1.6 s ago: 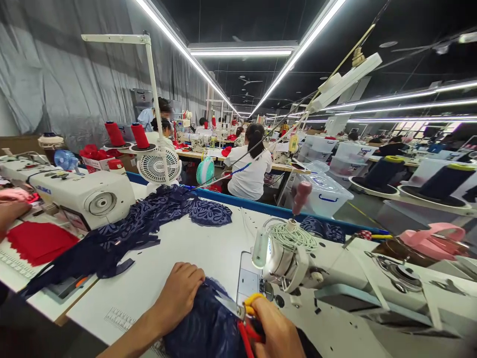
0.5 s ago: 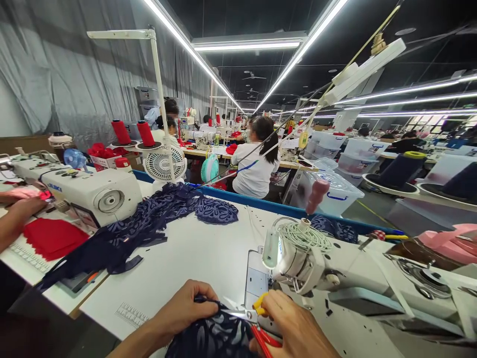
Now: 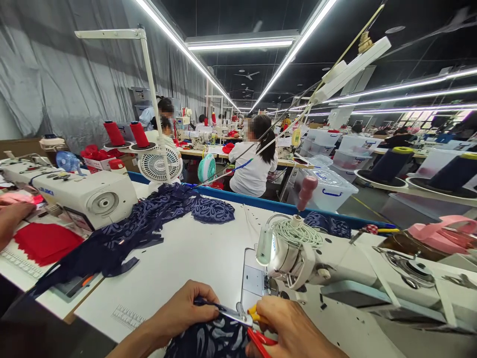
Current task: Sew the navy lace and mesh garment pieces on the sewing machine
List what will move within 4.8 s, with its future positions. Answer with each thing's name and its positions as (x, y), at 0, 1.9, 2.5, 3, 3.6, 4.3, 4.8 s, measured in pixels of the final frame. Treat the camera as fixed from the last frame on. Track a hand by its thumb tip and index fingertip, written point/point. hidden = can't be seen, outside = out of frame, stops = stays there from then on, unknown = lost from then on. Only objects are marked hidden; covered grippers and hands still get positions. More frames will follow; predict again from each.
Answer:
scissors with red and yellow handles: (252, 323) (377, 348) stops
navy lace and mesh bra piece: (210, 336) outside (175, 357) outside outside (237, 352) outside
left hand: (216, 312)/(217, 308) outside unknown
right hand: (255, 344)/(273, 333) outside/(242, 351) (167, 329)/(167, 311) outside outside unknown

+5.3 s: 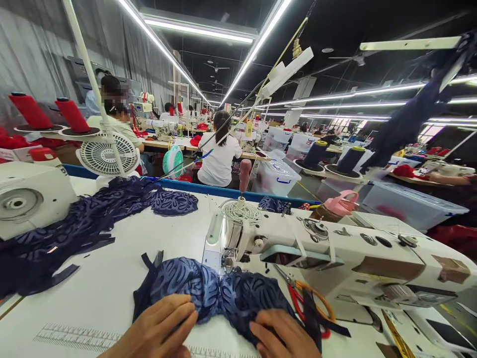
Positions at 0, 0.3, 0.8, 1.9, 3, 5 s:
navy lace and mesh bra piece: (221, 293) (222, 294) (218, 297) (223, 303) (219, 304) (192, 298)
left hand: (198, 346)/(202, 316) (216, 340)/(221, 299) (222, 330)/(228, 311) (217, 289)/(219, 288) (211, 285)/(217, 284) (181, 307)/(193, 300)

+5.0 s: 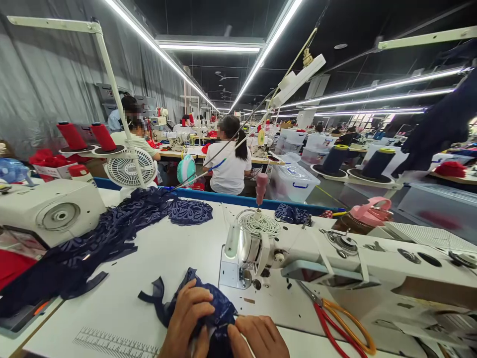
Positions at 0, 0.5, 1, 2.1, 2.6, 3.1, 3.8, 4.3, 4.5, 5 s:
navy lace and mesh bra piece: (212, 313) (219, 314) (246, 336) (241, 319) (240, 320) (239, 322) (237, 324) (200, 323) (188, 315) (150, 264)
left hand: (201, 322)/(214, 316) (218, 311)/(226, 313) (225, 313)/(226, 300) outside/(240, 311) (249, 354)/(241, 313) (248, 355)/(244, 321) (229, 298)/(238, 298) (201, 312)/(214, 316) (210, 318)/(214, 318) (184, 262)/(194, 256)
right hand: (237, 326)/(228, 330) (243, 323)/(237, 319) unknown

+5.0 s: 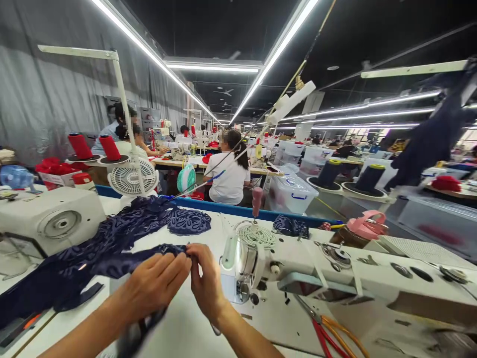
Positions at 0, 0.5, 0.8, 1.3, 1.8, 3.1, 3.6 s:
navy lace and mesh bra piece: (149, 273) (187, 281) (190, 279) (196, 271) (197, 267) (198, 261) (200, 260)
left hand: (183, 273)/(192, 267) (236, 321)/(232, 305) (223, 322)/(231, 303) (231, 307)/(237, 306) (234, 299)/(239, 299) (226, 291)/(241, 288) (225, 294)/(241, 291)
right hand: (196, 259)/(187, 256) (254, 306)/(235, 289) (254, 318)/(238, 307) (255, 319)/(241, 301) (254, 319)/(241, 299) (260, 315)/(250, 303) (266, 308)/(258, 295)

